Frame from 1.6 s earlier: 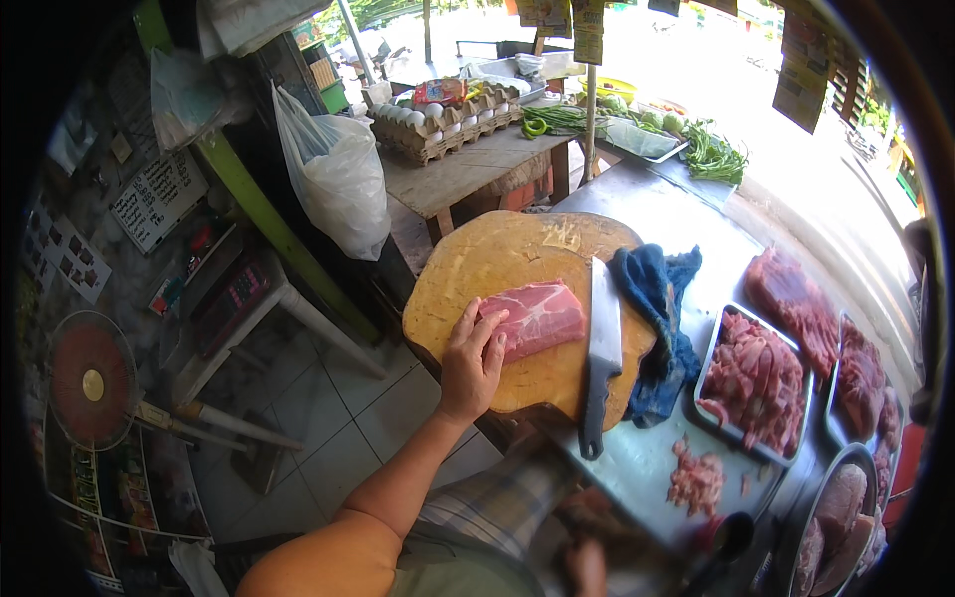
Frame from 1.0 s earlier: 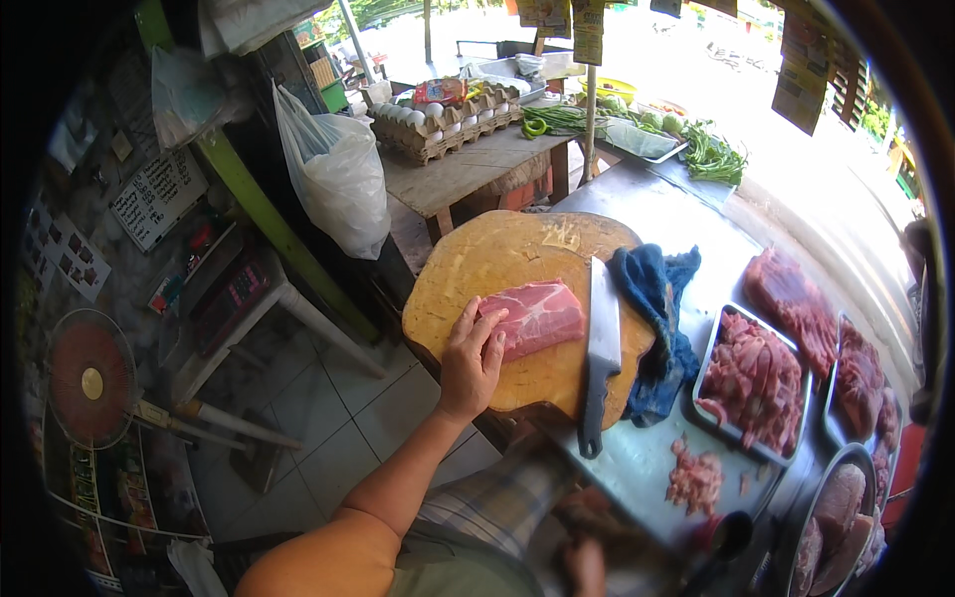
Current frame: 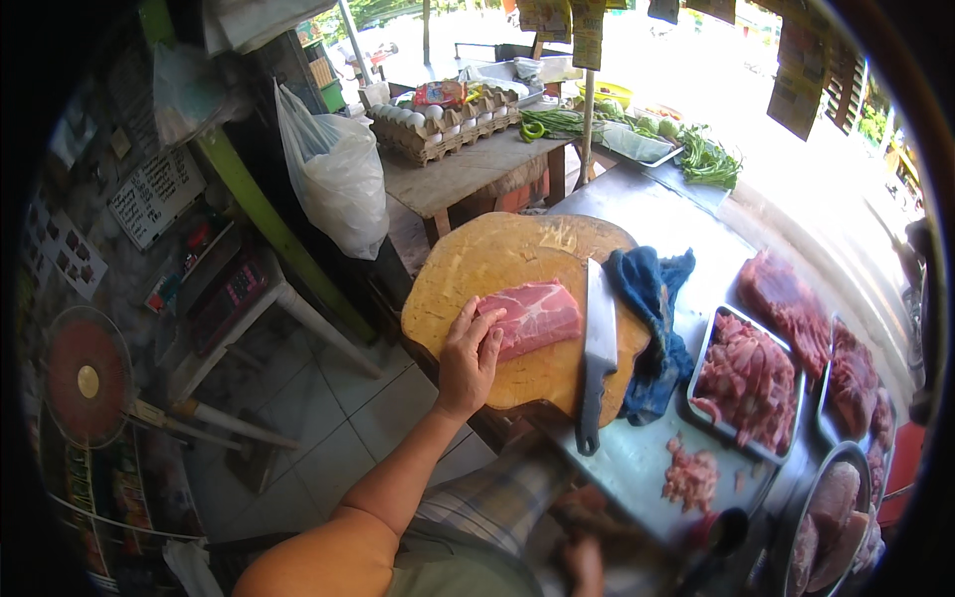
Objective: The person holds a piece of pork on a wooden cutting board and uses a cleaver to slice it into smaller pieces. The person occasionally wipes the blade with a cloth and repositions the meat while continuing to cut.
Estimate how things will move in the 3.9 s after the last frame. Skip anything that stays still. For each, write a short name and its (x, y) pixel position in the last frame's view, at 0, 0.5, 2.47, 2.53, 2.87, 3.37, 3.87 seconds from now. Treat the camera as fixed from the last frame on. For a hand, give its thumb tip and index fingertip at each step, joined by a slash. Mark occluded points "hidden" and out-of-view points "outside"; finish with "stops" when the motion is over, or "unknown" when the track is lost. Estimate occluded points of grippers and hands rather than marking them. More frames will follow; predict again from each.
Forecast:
left hand: (498, 331)/(498, 311) (483, 321)/(482, 300) unknown

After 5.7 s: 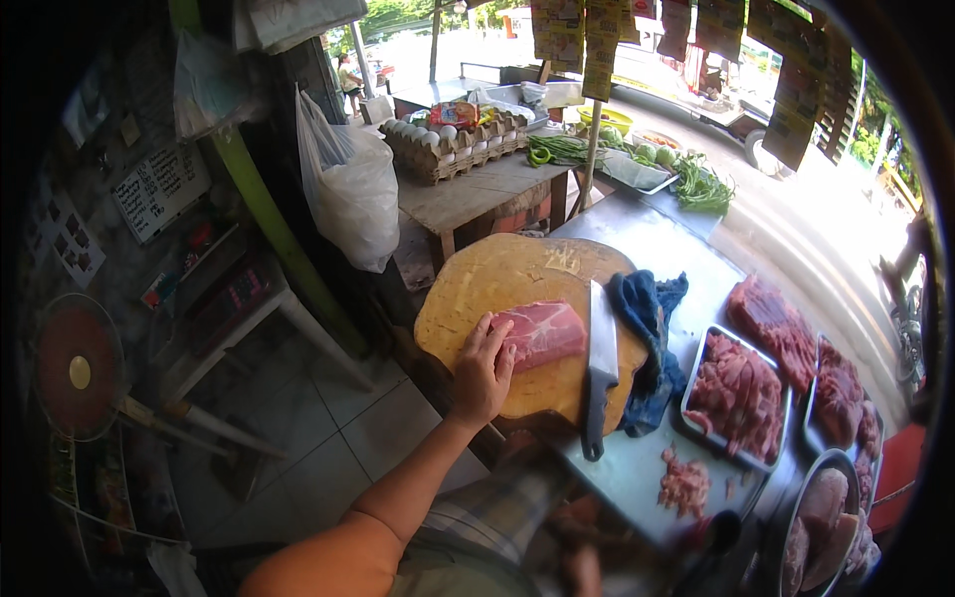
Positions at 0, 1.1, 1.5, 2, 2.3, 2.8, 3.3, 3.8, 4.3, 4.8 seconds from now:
left hand: (509, 346)/(508, 324) (510, 346)/(507, 324) (511, 346)/(507, 323) (493, 345)/(498, 320) (489, 339)/(495, 315) (493, 341)/(499, 317) stops

